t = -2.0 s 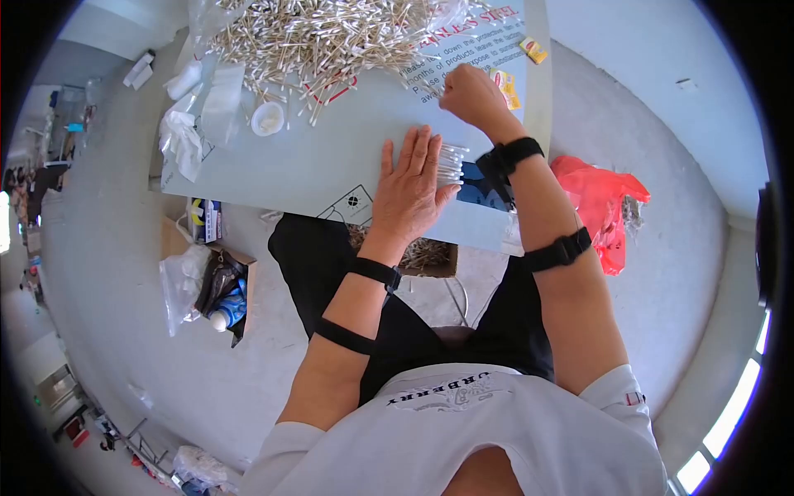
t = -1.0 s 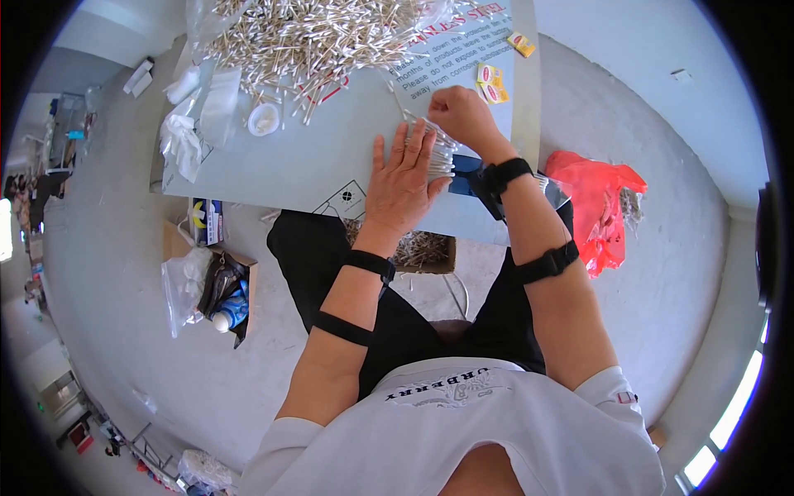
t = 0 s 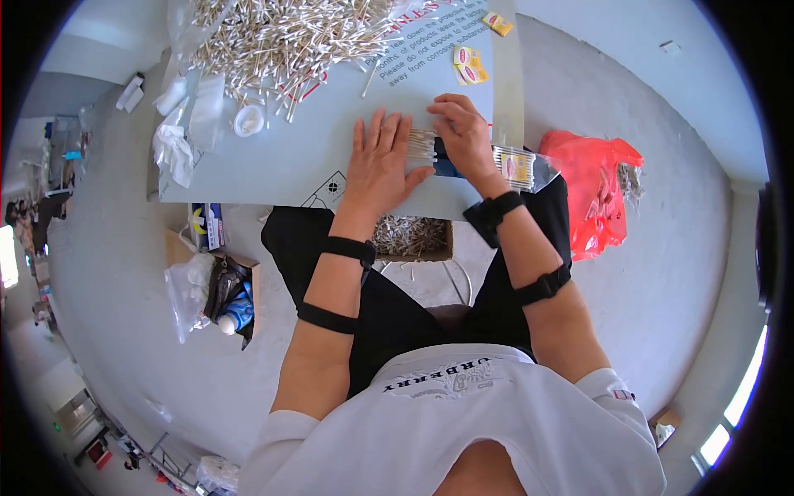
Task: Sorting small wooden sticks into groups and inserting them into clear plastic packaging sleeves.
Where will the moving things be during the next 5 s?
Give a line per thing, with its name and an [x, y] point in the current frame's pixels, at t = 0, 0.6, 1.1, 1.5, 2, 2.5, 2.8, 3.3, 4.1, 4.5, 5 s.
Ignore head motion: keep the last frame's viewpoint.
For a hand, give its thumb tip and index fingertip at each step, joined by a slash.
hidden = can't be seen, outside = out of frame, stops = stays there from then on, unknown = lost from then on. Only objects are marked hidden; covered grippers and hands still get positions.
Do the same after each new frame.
bunch of cotton swabs: [414, 145] [421, 150] [424, 151] [423, 150] [422, 149] [421, 154] [421, 153] [424, 150] [452, 156] stops
left hand: [426, 170]/[408, 117] [423, 152]/[397, 113] [426, 152]/[400, 113] [420, 159]/[407, 122] [419, 167]/[417, 135] [425, 161]/[410, 119] [426, 162]/[408, 119] [431, 162]/[414, 121] [435, 136]/[428, 111] [458, 185]/[445, 133] [452, 182]/[447, 132]
right hand: [437, 122]/[430, 110] [469, 124]/[464, 106] [442, 136]/[444, 116] [436, 128]/[439, 124] [435, 128]/[436, 129] [434, 131]/[436, 130] [438, 128]/[439, 127] [449, 123]/[444, 117] [477, 134]/[475, 118] [467, 184]/[470, 136] [476, 183]/[477, 155]

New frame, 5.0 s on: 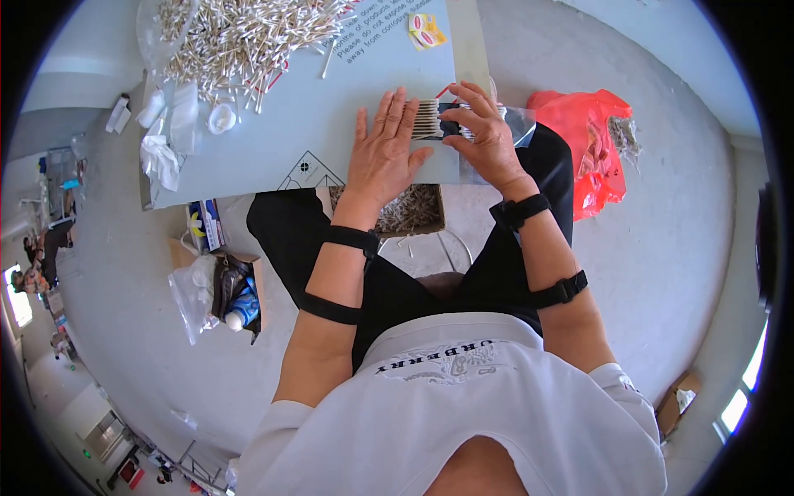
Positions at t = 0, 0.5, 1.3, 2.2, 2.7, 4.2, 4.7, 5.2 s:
bunch of cotton swabs: [421, 119] [419, 118] [424, 118] [424, 117] [424, 119] [463, 119] [466, 125] [477, 122]
clear plastic sleeve with yellow label: [504, 124] [504, 124] [505, 123] [504, 123] [504, 123] [477, 124] [478, 126] [485, 124]
right hand: [449, 144]/[444, 116] [444, 141]/[446, 138] [442, 130]/[441, 118] [443, 121]/[445, 118] [441, 129]/[438, 108] [501, 100]/[491, 106] stops

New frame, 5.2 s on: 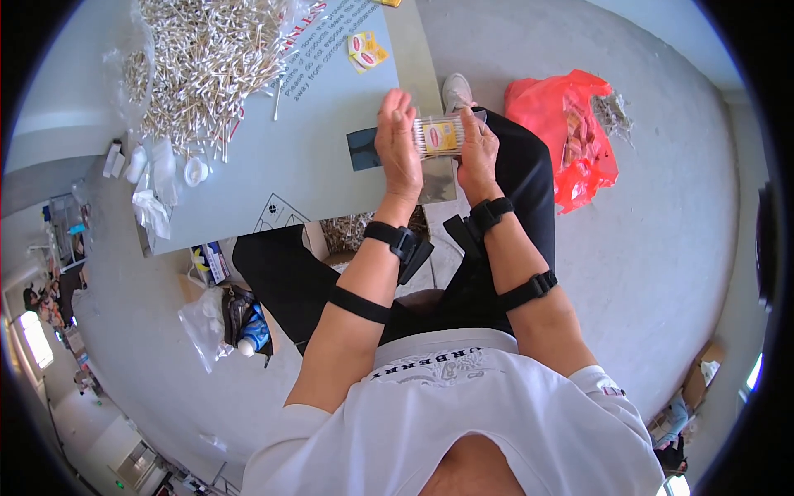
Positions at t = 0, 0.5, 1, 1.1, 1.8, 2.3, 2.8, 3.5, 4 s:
clear plastic sleeve with yellow label: [443, 135] [445, 134] [444, 135] [441, 134] [440, 135] [438, 136] [419, 130] stops
left hand: [396, 111]/[397, 89] [402, 122]/[395, 99] [401, 120]/[393, 96] [400, 118]/[392, 95] [399, 121]/[384, 99] [380, 131]/[362, 107] [281, 119]/[274, 119] [240, 82]/[242, 71] [275, 127]/[269, 113]
right hand: [464, 109]/[452, 117] [466, 109]/[453, 121] [461, 113]/[454, 124] [458, 113]/[451, 125] [453, 115]/[447, 132] [484, 110]/[475, 127] [395, 139]/[398, 129] [338, 139]/[336, 136] [340, 138]/[338, 135]

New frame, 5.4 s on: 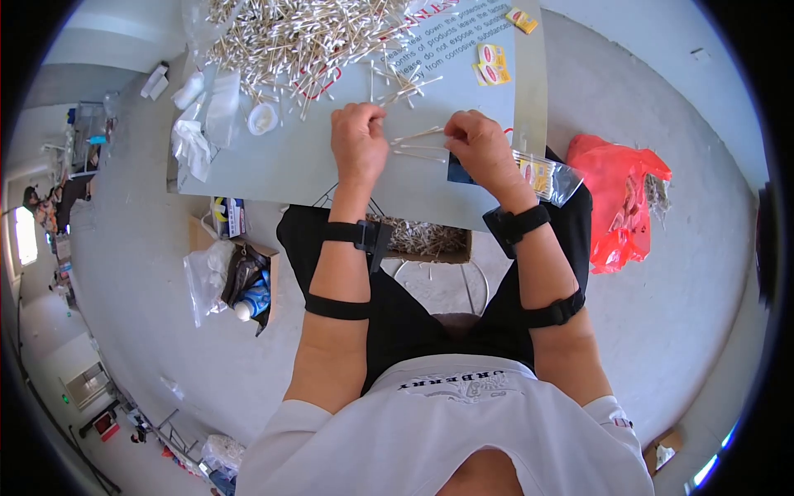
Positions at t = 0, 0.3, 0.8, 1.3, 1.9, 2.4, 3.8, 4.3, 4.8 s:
left hand: [384, 123]/[386, 118] [373, 101]/[367, 102] [357, 105]/[354, 106] [394, 100]/[389, 94] [380, 112]/[375, 109] [373, 113]/[373, 110] [392, 77]/[386, 75] [388, 69]/[391, 68] [401, 75]/[390, 78]
right hand: [451, 140]/[452, 135] [445, 120]/[448, 116] [416, 94]/[423, 92] [427, 85]/[432, 75] [438, 70]/[439, 70] [449, 68]/[448, 68] [440, 96]/[436, 96] [435, 105]/[433, 106] [431, 115]/[431, 111]

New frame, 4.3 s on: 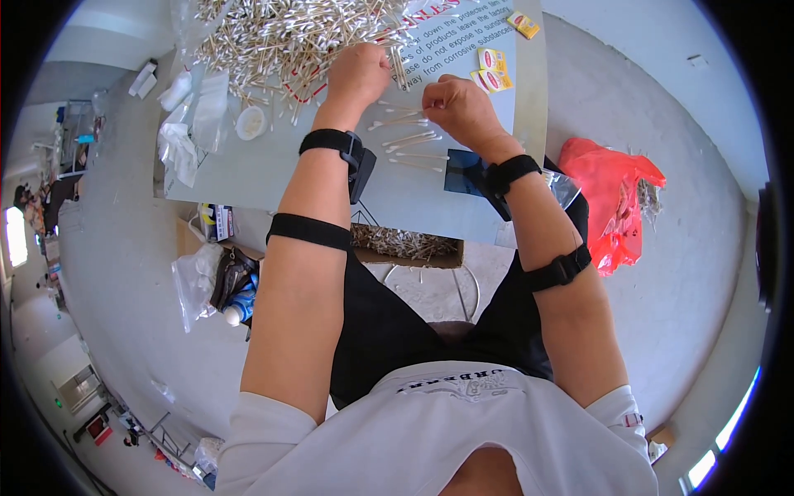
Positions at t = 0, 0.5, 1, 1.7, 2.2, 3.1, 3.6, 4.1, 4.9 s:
bunch of cotton swabs: [412, 139] [410, 139] [413, 139] [434, 149] [439, 148] [443, 147] [446, 151] [448, 154] [462, 155]
left hand: [382, 71]/[384, 70] [395, 78]/[384, 80] [390, 97]/[385, 91] [447, 177]/[427, 122] [414, 125]/[402, 97] [460, 182]/[438, 123] [425, 126]/[405, 95] [385, 125]/[393, 100] [446, 131]/[433, 98]
right hand: [430, 109]/[428, 110] [426, 120]/[426, 115] [424, 93]/[424, 88] [469, 126]/[463, 116] [471, 130]/[464, 110] [489, 151]/[480, 131] [484, 131]/[477, 111] [498, 136]/[490, 114] [496, 133]/[488, 114]

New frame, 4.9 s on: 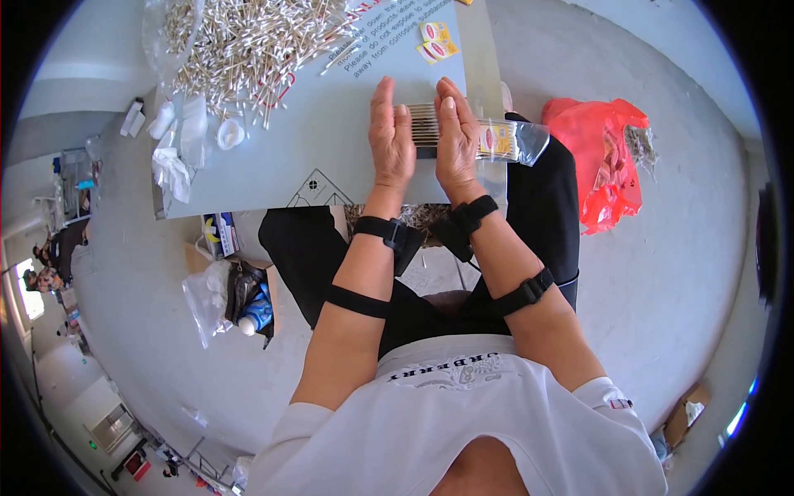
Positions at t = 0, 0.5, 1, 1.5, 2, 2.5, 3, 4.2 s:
left hand: [401, 105]/[385, 79] [396, 137]/[397, 120] [400, 131]/[403, 102] [394, 129]/[399, 123] [392, 129]/[396, 123] [382, 152]/[380, 150] [331, 124]/[326, 120] [359, 90]/[364, 76]
right hand: [450, 97]/[442, 83] [427, 193]/[425, 201] [411, 205]/[410, 207] [410, 207]/[406, 209] [409, 207]/[406, 210] [410, 206]/[408, 212] [418, 205]/[417, 212] [444, 108]/[447, 85]

